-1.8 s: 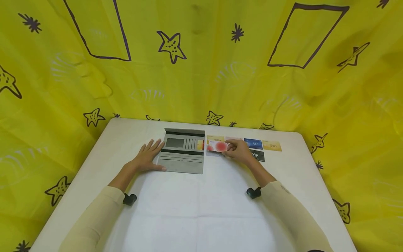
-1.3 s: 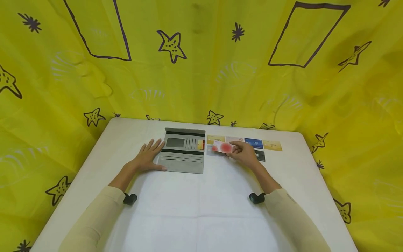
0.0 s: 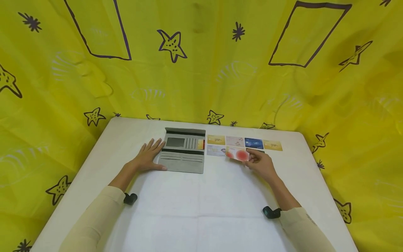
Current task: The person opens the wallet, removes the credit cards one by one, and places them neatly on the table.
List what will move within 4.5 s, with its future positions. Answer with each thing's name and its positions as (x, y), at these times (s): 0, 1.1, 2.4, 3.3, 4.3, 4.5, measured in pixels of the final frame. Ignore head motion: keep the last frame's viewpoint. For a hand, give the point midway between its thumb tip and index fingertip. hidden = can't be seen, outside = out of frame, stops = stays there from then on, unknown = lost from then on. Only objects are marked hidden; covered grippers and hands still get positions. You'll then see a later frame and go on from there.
white card with pink-red circles: (237, 155) (258, 157) (278, 158) stops
right hand: (249, 157) (269, 158) (288, 158) (284, 159) stops

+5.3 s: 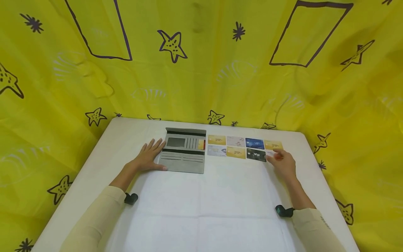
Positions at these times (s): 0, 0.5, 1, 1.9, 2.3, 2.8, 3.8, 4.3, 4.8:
right hand: (274, 154) (260, 154) (242, 153) (223, 151) (217, 148) (211, 145) (205, 145) stops

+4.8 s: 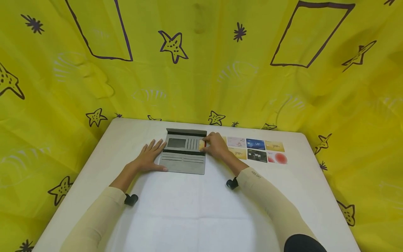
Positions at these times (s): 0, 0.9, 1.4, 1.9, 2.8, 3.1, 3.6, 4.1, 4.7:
gold VIP card: (202, 146) (204, 145) (205, 145) (207, 146) (212, 148) (212, 151) (213, 156) (215, 161) (216, 164)
right hand: (204, 145) (208, 145) (211, 145) (214, 146) (222, 150) (223, 153) (224, 158) (225, 162) (227, 166)

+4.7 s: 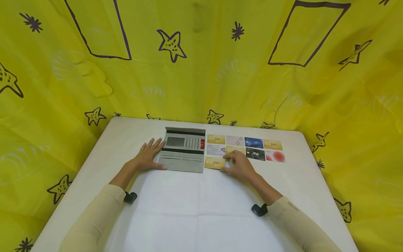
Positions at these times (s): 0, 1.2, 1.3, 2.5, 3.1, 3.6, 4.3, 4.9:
right hand: (225, 164) (225, 165) (225, 165) (218, 151) (210, 144) (207, 144) stops

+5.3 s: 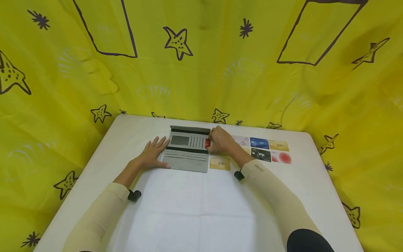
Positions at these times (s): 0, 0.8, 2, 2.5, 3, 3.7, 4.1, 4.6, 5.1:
red VIP card: (208, 143) (209, 143) (213, 143) (216, 144) (219, 147) (226, 154) (231, 157) (236, 161) (241, 165)
right hand: (212, 145) (212, 144) (221, 143) (224, 144) (229, 148) (237, 156) (242, 160) (247, 164) (252, 167)

